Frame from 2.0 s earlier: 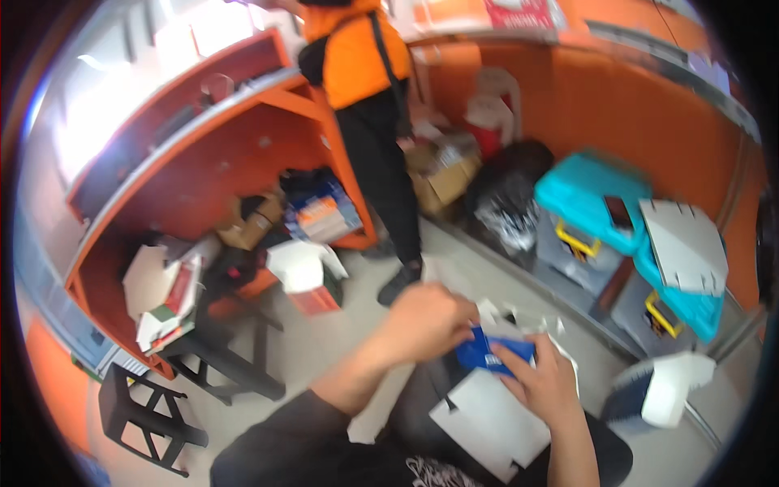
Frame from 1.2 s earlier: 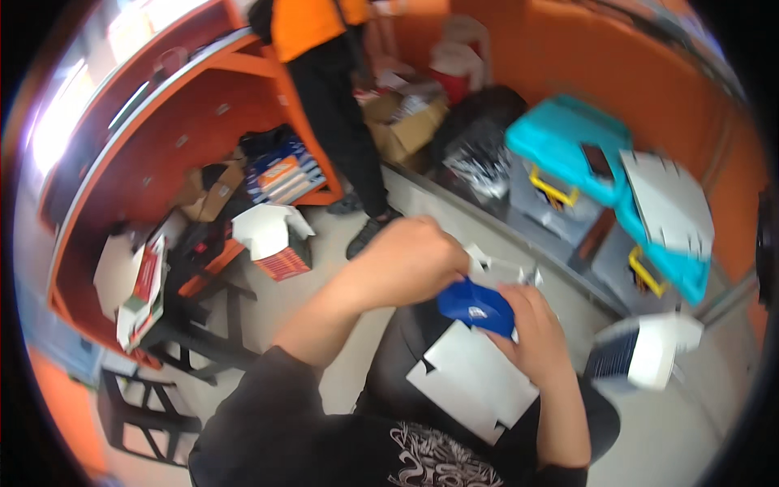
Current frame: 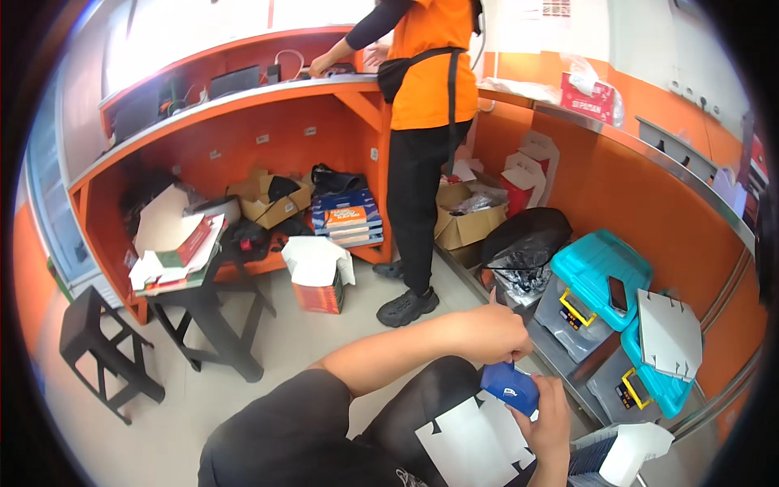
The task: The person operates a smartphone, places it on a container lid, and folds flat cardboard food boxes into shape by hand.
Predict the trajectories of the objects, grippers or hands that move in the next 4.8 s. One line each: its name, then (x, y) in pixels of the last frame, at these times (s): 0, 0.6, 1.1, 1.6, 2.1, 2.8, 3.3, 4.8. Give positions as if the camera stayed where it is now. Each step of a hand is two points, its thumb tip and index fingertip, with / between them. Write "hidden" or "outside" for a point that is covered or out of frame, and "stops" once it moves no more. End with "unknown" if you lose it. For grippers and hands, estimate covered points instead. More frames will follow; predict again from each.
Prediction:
blue and white cardboard food box: (511, 381) (506, 385) (496, 396) (530, 380) (529, 385) (510, 398) (547, 403) (543, 415)
left hand: (506, 353)/(505, 352) (494, 358)/(498, 356) (490, 378)/(493, 372) (511, 353)/(520, 348) (506, 359)/(513, 353) (496, 384)/(508, 377) (512, 415)/(570, 400) (501, 429)/(525, 401)
right hand: (507, 405)/(534, 372) (503, 405)/(527, 375) (494, 415)/(517, 382) (520, 405)/(549, 371) (514, 408)/(540, 375) (499, 425)/(522, 385) (527, 432)/(555, 406) (535, 433)/(547, 419)

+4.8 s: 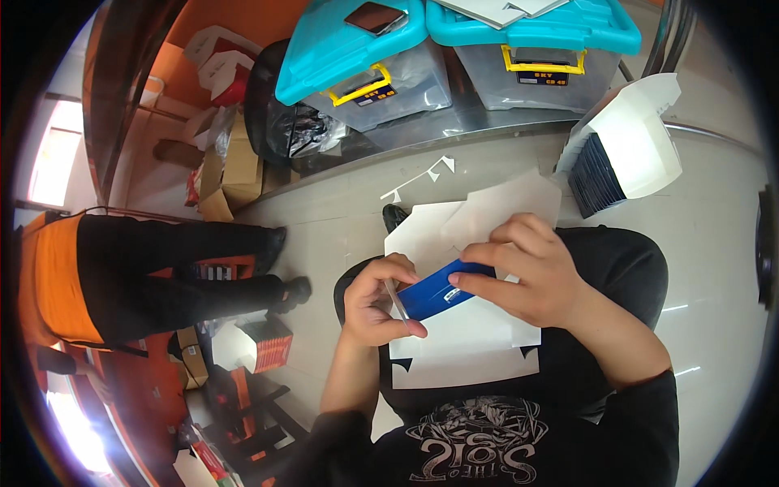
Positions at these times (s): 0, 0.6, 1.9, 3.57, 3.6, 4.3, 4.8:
blue and white cardboard food box: (460, 262) (462, 276) (452, 264) (399, 220) (395, 213) (398, 227) (387, 209)
left hand: (433, 338)/(416, 280) (427, 319)/(419, 304) (423, 302)/(413, 283) (315, 293)/(324, 234) (323, 295)/(320, 233) (385, 328)/(316, 255) (397, 329)/(275, 251)
right hand: (480, 289)/(467, 268) (461, 327)/(460, 309) (473, 274)/(472, 233) (475, 283)/(467, 219) (481, 272)/(477, 202) (480, 307)/(496, 200) (485, 299)/(536, 188)

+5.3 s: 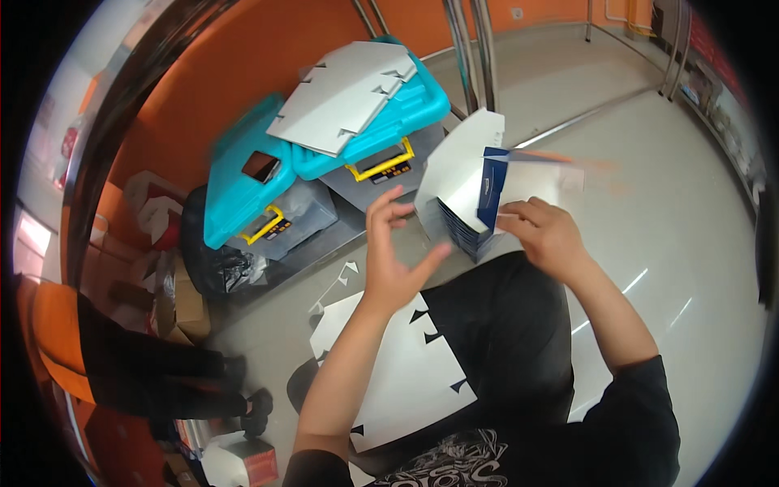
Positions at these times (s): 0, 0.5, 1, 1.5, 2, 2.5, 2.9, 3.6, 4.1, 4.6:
blue and white cardboard food box: (526, 189) (483, 173) (408, 207) (376, 217) (380, 212) (375, 210) (387, 211) (397, 214) (399, 209) (412, 197)
stack of nested blue food boxes: (460, 195) (460, 218) (402, 262) (412, 259) (414, 260) (417, 263) (418, 263) (383, 261) (404, 265) (405, 252)
left hand: (448, 249)/(406, 194) (426, 194)/(422, 194) (358, 223)/(356, 215) (360, 262)/(349, 275) (366, 250)/(353, 261) (344, 239)/(346, 259) (369, 273)/(358, 255) (392, 291)/(387, 258) (403, 287)/(396, 262) (406, 282)/(398, 258)
right hand: (515, 230)/(498, 220) (503, 216)/(486, 217) (417, 260)/(399, 256) (421, 217)/(443, 208) (440, 204)/(448, 207) (436, 211)/(443, 215) (445, 208)/(448, 204) (406, 275)/(388, 264) (405, 263)/(400, 255) (418, 251)/(409, 244)

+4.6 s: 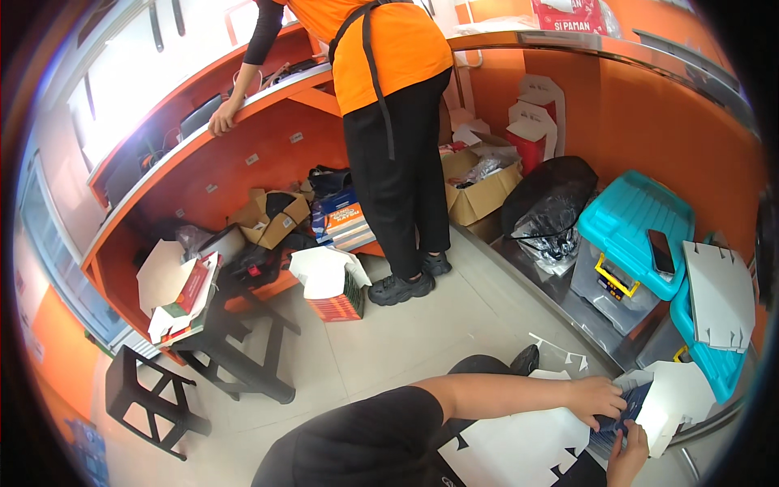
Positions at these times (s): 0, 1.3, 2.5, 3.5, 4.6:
blue and white cardboard food box: (663, 408) (659, 412) (664, 408) (670, 396) (644, 380)
left hand: (590, 428)/(611, 415) (600, 422)/(613, 415) (630, 378)/(627, 373) (637, 376)/(635, 372) (614, 350)/(620, 345)
right hand: (624, 432)/(629, 423) (619, 432)/(621, 431) (640, 390)/(645, 393) (643, 392)/(649, 390) (679, 403)/(688, 397)

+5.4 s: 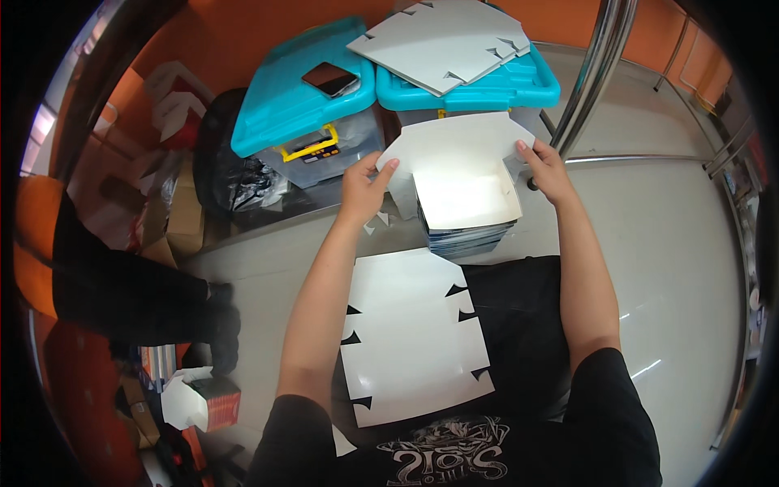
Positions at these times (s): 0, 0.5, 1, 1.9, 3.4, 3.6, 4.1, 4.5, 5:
blue and orange printed food box blank: (414, 337) (414, 337) (414, 337) (414, 337) (407, 326) (406, 324) (396, 335) (405, 241) (346, 359)
left hand: (398, 159)/(395, 158) (405, 179)/(382, 151) (438, 240)/(435, 231) (431, 205)/(432, 193) (336, 353)/(340, 368) (332, 342)/(339, 351) (329, 331)/(338, 342) (352, 350)/(336, 333) (271, 381)/(191, 345)
right hand: (518, 139)/(509, 136) (540, 134)/(536, 133) (503, 164)/(505, 185) (499, 146)/(502, 165) (432, 407)/(427, 398) (438, 402)/(434, 396) (418, 380)/(421, 377) (492, 282)/(489, 268) (444, 245)/(414, 249)

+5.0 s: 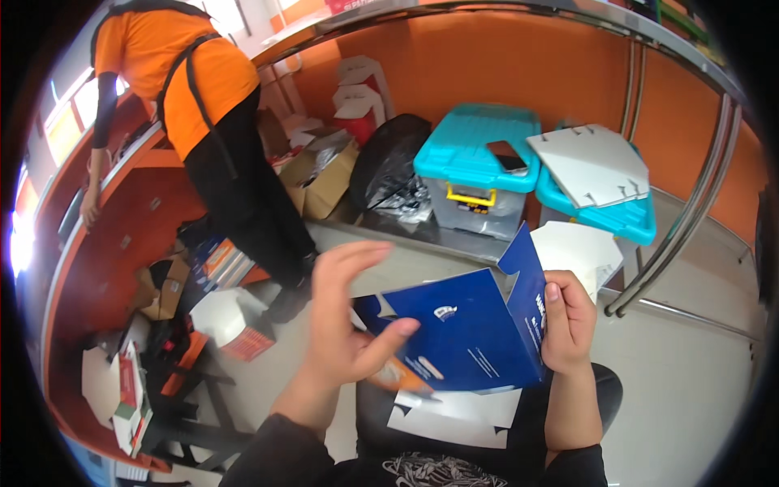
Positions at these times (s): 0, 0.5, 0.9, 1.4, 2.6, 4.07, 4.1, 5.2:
blue and orange printed food box blank: (453, 331) (444, 354) (456, 329) (468, 332) (459, 330) (442, 340) (441, 338) (456, 329)
left hand: (409, 310)/(382, 252) (464, 297)/(467, 321) (472, 280)/(466, 272) (475, 317)/(469, 309) (466, 313)/(461, 304) (446, 317)/(447, 313) (446, 317)/(447, 313) (388, 334)/(380, 320)
right hand: (550, 281)/(532, 279) (545, 309)/(506, 278) (548, 291)/(537, 257) (560, 298)/(550, 290) (495, 310)/(499, 284) (502, 299)/(501, 287) (502, 299)/(500, 288) (471, 360)/(465, 327)

